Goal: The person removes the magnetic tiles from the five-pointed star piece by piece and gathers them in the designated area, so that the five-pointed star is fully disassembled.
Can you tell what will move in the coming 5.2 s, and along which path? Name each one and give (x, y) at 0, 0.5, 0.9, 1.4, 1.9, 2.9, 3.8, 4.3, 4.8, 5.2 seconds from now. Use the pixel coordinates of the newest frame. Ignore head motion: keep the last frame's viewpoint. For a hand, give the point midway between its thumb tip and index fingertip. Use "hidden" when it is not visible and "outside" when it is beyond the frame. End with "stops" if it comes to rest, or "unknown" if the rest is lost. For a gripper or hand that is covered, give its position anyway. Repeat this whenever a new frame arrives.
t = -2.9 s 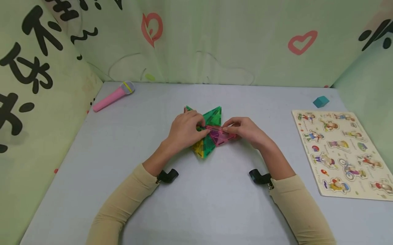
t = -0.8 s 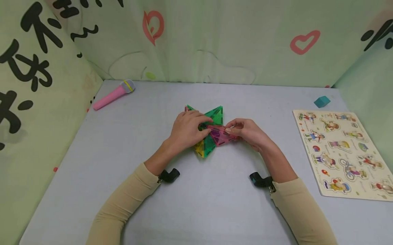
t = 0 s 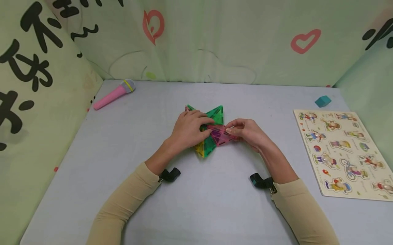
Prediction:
pink triangular magnetic tile: (222, 129) (223, 127) (224, 126) (226, 126) (237, 117) (238, 94) stops
right hand: (231, 129) (232, 127) (234, 126) (237, 127) (247, 118) (246, 95) (249, 98) (242, 110) (231, 129) (230, 136)

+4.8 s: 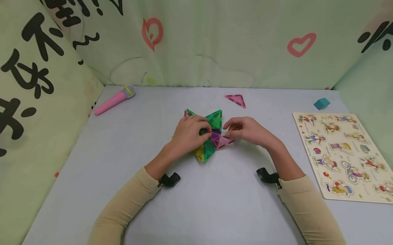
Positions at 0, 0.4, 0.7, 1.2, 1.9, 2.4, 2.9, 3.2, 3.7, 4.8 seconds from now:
pink triangular magnetic tile: (223, 142) (222, 142) (222, 142) (221, 142) (222, 143) (226, 146) (228, 137) (232, 125) (246, 111) (253, 104)
right hand: (230, 132) (229, 139) (228, 139) (228, 139) (229, 141) (235, 142) (238, 134) (242, 124) (255, 109) (264, 101)

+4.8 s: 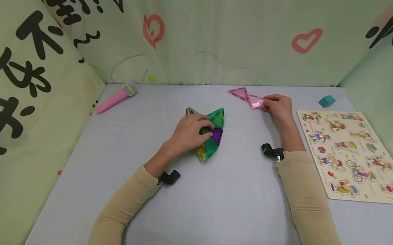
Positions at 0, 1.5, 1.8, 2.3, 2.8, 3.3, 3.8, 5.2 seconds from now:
pink triangular magnetic tile: (255, 102) (262, 100) (263, 98) (259, 98) stops
right hand: (267, 99) (273, 98) (273, 97) (271, 99) (263, 104) (244, 118) (227, 128) (224, 125)

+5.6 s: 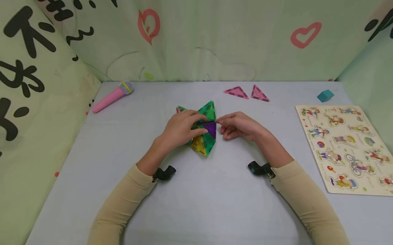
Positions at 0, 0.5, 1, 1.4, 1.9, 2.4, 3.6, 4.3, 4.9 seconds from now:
purple triangular magnetic tile: (211, 128) (211, 128) (212, 128) (212, 129) (212, 130) (214, 129) (226, 123) (234, 108) (235, 108)
left hand: (212, 126) (212, 126) (212, 126) (212, 126) (212, 126) (211, 126) (211, 131) (210, 132) (211, 134)
right hand: (223, 123) (223, 122) (225, 123) (221, 126) (221, 126) (223, 125) (235, 117) (242, 104) (246, 104)

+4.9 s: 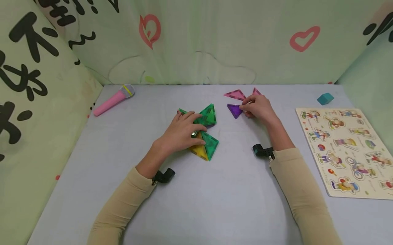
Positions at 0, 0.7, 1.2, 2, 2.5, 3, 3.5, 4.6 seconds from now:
star of colored magnetic tiles: (200, 131) (199, 130) (193, 129) (192, 129) stops
green triangular magnetic tile: (211, 145) (211, 145) (207, 141) (207, 141) (206, 141) (206, 139) (206, 137) (216, 130)
left hand: (211, 137) (210, 136) (206, 133) (204, 135) (204, 134) (203, 134) (202, 132) (201, 131)
right hand: (246, 107) (227, 125) (215, 137) (214, 137) (213, 137) (214, 135) (213, 132) (225, 125)

